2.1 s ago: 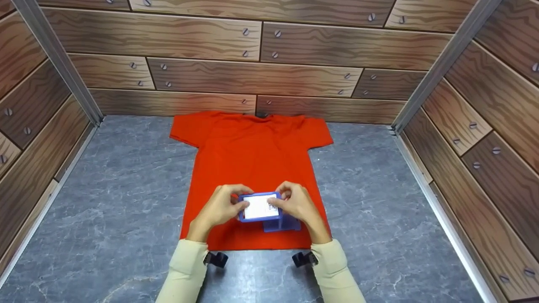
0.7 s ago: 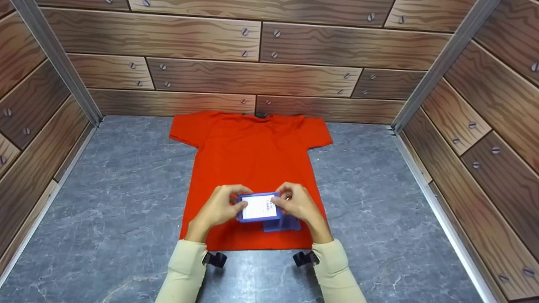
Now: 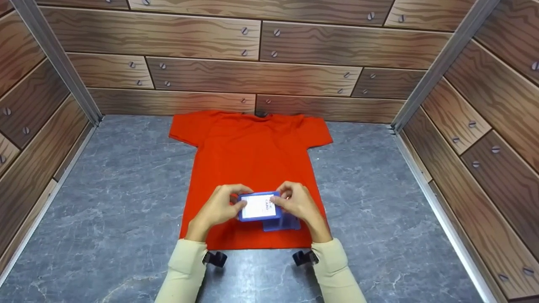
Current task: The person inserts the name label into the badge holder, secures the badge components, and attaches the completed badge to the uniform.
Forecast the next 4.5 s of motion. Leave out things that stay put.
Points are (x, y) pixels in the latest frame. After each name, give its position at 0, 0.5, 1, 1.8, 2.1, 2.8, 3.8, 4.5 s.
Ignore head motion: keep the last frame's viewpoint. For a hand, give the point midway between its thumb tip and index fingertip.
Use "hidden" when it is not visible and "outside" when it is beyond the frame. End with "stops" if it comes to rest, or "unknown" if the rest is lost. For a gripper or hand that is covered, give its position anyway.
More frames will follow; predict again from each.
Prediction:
blue badge holder frame: (259, 206) (259, 206) (260, 204) (255, 196) stops
white name label: (259, 206) (259, 206) (260, 203) (253, 196) stops
right hand: (281, 200) (283, 200) (284, 199) (291, 205) (294, 209) (295, 214) stops

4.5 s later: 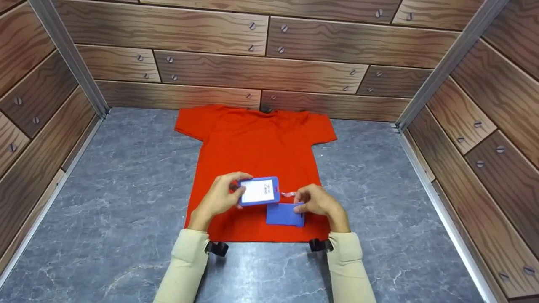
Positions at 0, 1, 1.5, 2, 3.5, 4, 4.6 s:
blue badge back cover: (285, 215) (290, 203) (295, 199) (299, 197) (291, 193) stops
right hand: (302, 211) (307, 198) (311, 193) (316, 192) (307, 188) stops

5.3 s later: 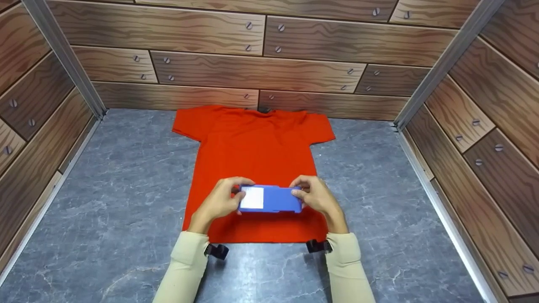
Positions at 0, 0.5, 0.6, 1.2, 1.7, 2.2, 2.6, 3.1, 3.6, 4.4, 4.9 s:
blue badge back cover: (282, 199) (278, 202) (277, 203) (272, 203) (267, 197) (269, 196) (268, 197) (266, 198) stops
right hand: (299, 194) (294, 196) (293, 197) (289, 196) stops

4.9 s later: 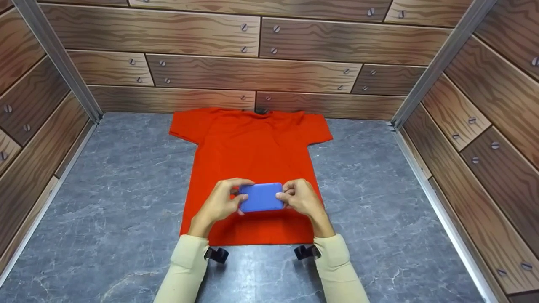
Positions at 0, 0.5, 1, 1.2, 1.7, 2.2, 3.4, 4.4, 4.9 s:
left hand: (261, 195) (261, 195) (260, 195) (260, 195) (260, 195) (261, 194) (272, 198) (262, 196) (263, 198)
right hand: (286, 199) (286, 199) (285, 199) (286, 199) (286, 199) (286, 198) (283, 196) (294, 190) (297, 198)

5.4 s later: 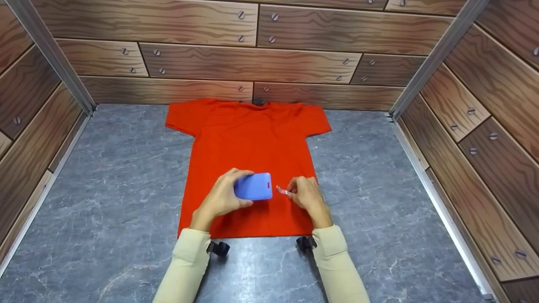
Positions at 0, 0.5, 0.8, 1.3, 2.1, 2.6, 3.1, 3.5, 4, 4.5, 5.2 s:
right hand: (296, 196) (294, 195) (295, 194) (291, 190) (286, 191) (287, 192) (287, 192) (287, 193) (290, 192) (285, 192) (278, 193)

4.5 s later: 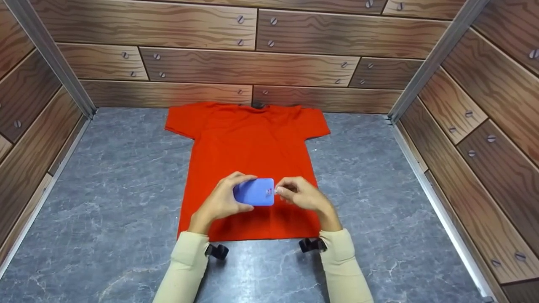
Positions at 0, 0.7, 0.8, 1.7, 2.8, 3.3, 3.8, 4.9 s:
blue badge holder frame: (254, 192) (256, 195) (257, 195) (251, 192) (249, 197) (248, 198) (249, 199) (247, 207)
blue badge back cover: (254, 192) (256, 195) (257, 195) (251, 192) (249, 197) (248, 198) (249, 199) (247, 207)
metal badge clip with clear strap: (276, 191) (280, 191) (280, 191) (272, 191) (263, 195) (262, 195) (264, 197) (268, 194)
right hand: (284, 195) (277, 195) (278, 196) (279, 194) (270, 197) (268, 199) stops

